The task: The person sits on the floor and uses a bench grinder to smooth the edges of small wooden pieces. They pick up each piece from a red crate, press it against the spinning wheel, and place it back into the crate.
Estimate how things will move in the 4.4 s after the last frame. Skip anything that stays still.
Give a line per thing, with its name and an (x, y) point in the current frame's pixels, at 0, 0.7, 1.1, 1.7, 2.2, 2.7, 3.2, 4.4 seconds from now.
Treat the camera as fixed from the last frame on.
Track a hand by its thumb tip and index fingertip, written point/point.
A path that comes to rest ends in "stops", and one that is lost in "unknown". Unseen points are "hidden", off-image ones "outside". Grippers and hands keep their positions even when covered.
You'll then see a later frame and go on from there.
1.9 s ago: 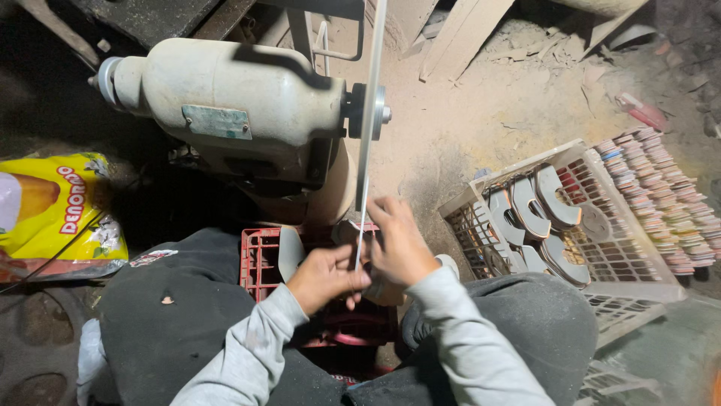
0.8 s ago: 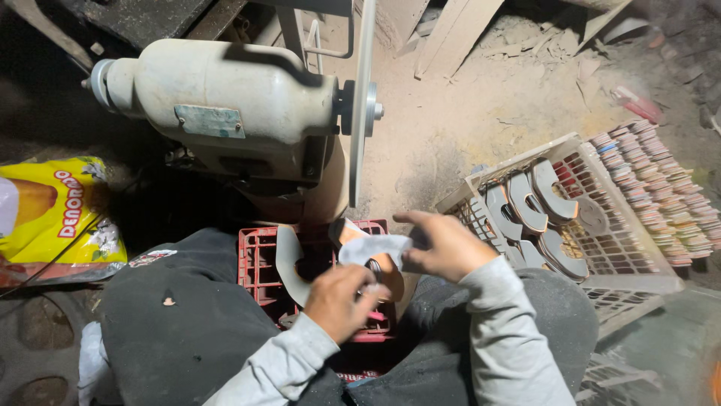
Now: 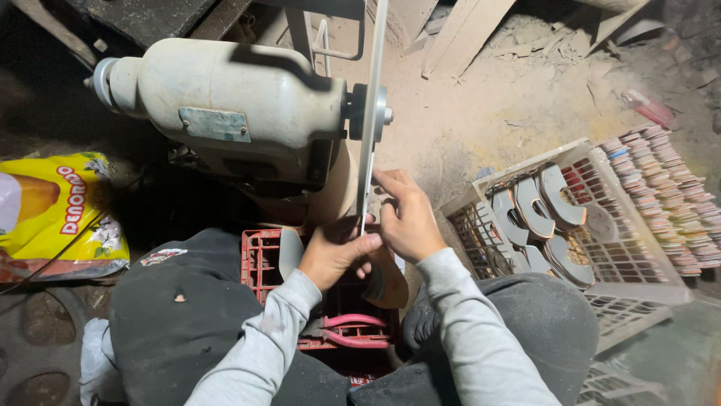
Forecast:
grey C-shaped wooden piece: (366, 203) (363, 231) (365, 206) (372, 226) (361, 225) (363, 219) (369, 229) (368, 234)
left hand: (378, 240)/(376, 224) (378, 292)/(361, 244) (374, 241)/(374, 230) (384, 282)/(376, 243) (371, 264)/(374, 247) (374, 253)/(374, 238) (380, 289)/(368, 244) (373, 288)/(353, 238)
right hand: (392, 203)/(371, 169) (402, 236)/(379, 225) (385, 204)/(367, 173) (398, 228)/(379, 209) (380, 221)/(363, 191) (383, 213)/(368, 189) (398, 227)/(380, 214) (407, 232)/(386, 226)

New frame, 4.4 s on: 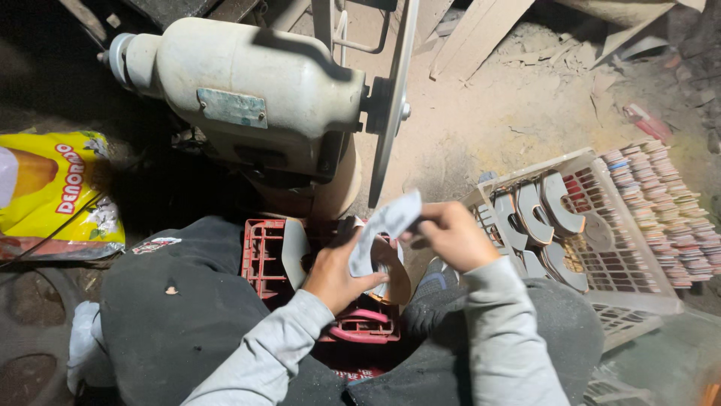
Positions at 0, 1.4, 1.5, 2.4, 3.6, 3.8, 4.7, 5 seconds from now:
grey C-shaped wooden piece: (377, 226) (410, 253) (406, 256) (391, 256) (398, 272) stops
grey C-shaped wooden piece: (293, 255) (293, 255) (293, 255) (313, 264) (471, 273) (434, 237) (407, 236) (401, 196)
left hand: (381, 279)/(363, 228) (362, 292)/(361, 276) (340, 267)/(334, 249) (307, 282)/(316, 273) (404, 313)/(383, 247) (393, 276)/(385, 243) (366, 280)/(364, 247) (378, 247)/(383, 220)
right hand: (420, 224)/(398, 218) (410, 242)/(407, 234) (403, 241)/(399, 231) (398, 242)/(399, 226) (426, 237)/(456, 170) (412, 216)/(420, 189) (412, 238)/(392, 220) (405, 200)/(390, 169)

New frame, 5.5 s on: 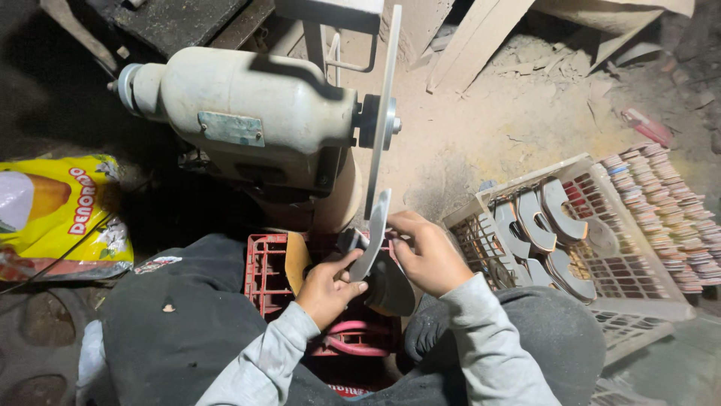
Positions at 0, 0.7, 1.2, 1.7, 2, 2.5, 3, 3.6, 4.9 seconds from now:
grey C-shaped wooden piece: (375, 237) (370, 238) (372, 208) (379, 237) (372, 212) (377, 242) (372, 245) (390, 258) (368, 249)
left hand: (362, 290)/(361, 255) (368, 291)/(373, 262) (371, 246)/(375, 237) (360, 288)/(358, 254) (372, 251)/(376, 240) (355, 297)/(353, 264) (360, 301)/(361, 267) (380, 313)/(378, 276) (365, 296)/(375, 265)
right hand: (401, 242)/(382, 221) (392, 241)/(375, 213) (386, 212)/(377, 171) (404, 248)/(385, 232) (387, 215)/(376, 181) (401, 252)/(382, 235) (390, 263)/(377, 229) (399, 251)/(399, 239) (387, 245)/(373, 207)

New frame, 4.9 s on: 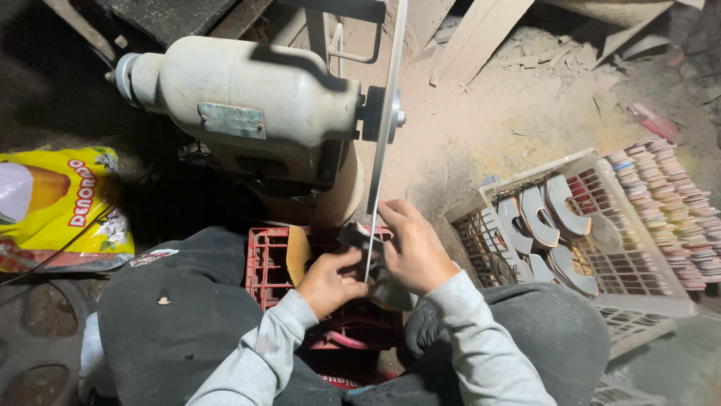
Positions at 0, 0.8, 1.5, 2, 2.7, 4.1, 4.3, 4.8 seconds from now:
grey C-shaped wooden piece: (371, 242) (382, 258) (374, 214) (371, 227) (371, 232) (370, 227) (362, 241) (381, 241)
left hand: (367, 290)/(378, 259) (371, 298)/(362, 242) (379, 239)/(384, 225) (377, 276)/(366, 242) (378, 282)/(373, 254) (373, 257)/(382, 245) (366, 283)/(349, 259) (368, 283)/(353, 243)
right hand: (390, 239)/(376, 200) (407, 257)/(406, 233) (401, 203)/(379, 171) (408, 230)/(384, 214) (408, 236)/(389, 228) (392, 220)/(374, 195) (412, 247)/(386, 240) (435, 227)/(405, 215)

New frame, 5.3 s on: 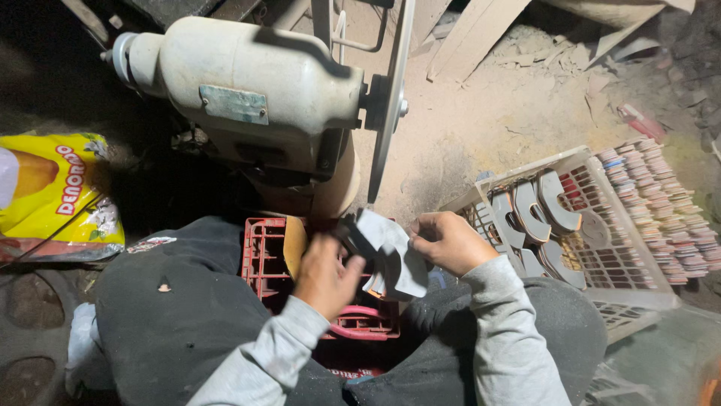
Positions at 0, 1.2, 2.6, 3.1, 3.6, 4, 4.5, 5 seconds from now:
grey C-shaped wooden piece: (397, 245) (387, 229) (392, 245) (405, 251) stops
orange-brown C-shaped wooden piece: (293, 248) (293, 248) (293, 248) (296, 256) (299, 261) (307, 264) stops
left hand: (360, 262)/(341, 248) (357, 281)/(357, 243) (380, 298)/(378, 255) (302, 278)/(312, 256) (308, 292)/(312, 273) (322, 295)/(327, 270) (322, 294)/(324, 270) (328, 289)/(325, 272)
right hand: (411, 240)/(411, 239) (402, 246)/(378, 231) (394, 245)/(398, 227) (401, 243)/(395, 222) (394, 246)/(389, 224) (385, 255)/(380, 237) (377, 263)/(374, 245) (374, 264)/(371, 247)

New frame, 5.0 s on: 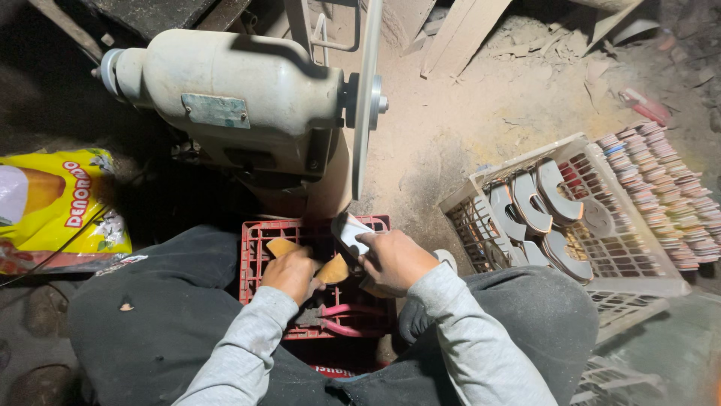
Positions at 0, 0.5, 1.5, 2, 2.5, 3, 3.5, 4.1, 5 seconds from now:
orange-brown C-shaped wooden piece: (302, 266) (305, 268) (364, 200) (358, 190) (358, 190) (361, 202) (360, 189) (360, 175) (373, 231)
left hand: (322, 287)/(319, 271) (322, 281)/(318, 271) (374, 250)/(378, 240) (365, 237)/(367, 228) (367, 240)/(371, 226) (369, 255)/(370, 234) (367, 239)/(364, 236) (365, 225)/(368, 218) (376, 285)/(355, 253)
right hand: (363, 260)/(360, 244) (363, 260)/(360, 244) (381, 188)/(373, 172) (376, 188)/(361, 158) (382, 194)/(366, 164) (385, 207)/(371, 184) (375, 196)/(360, 165) (380, 190)/(365, 151) (397, 244)/(394, 215)

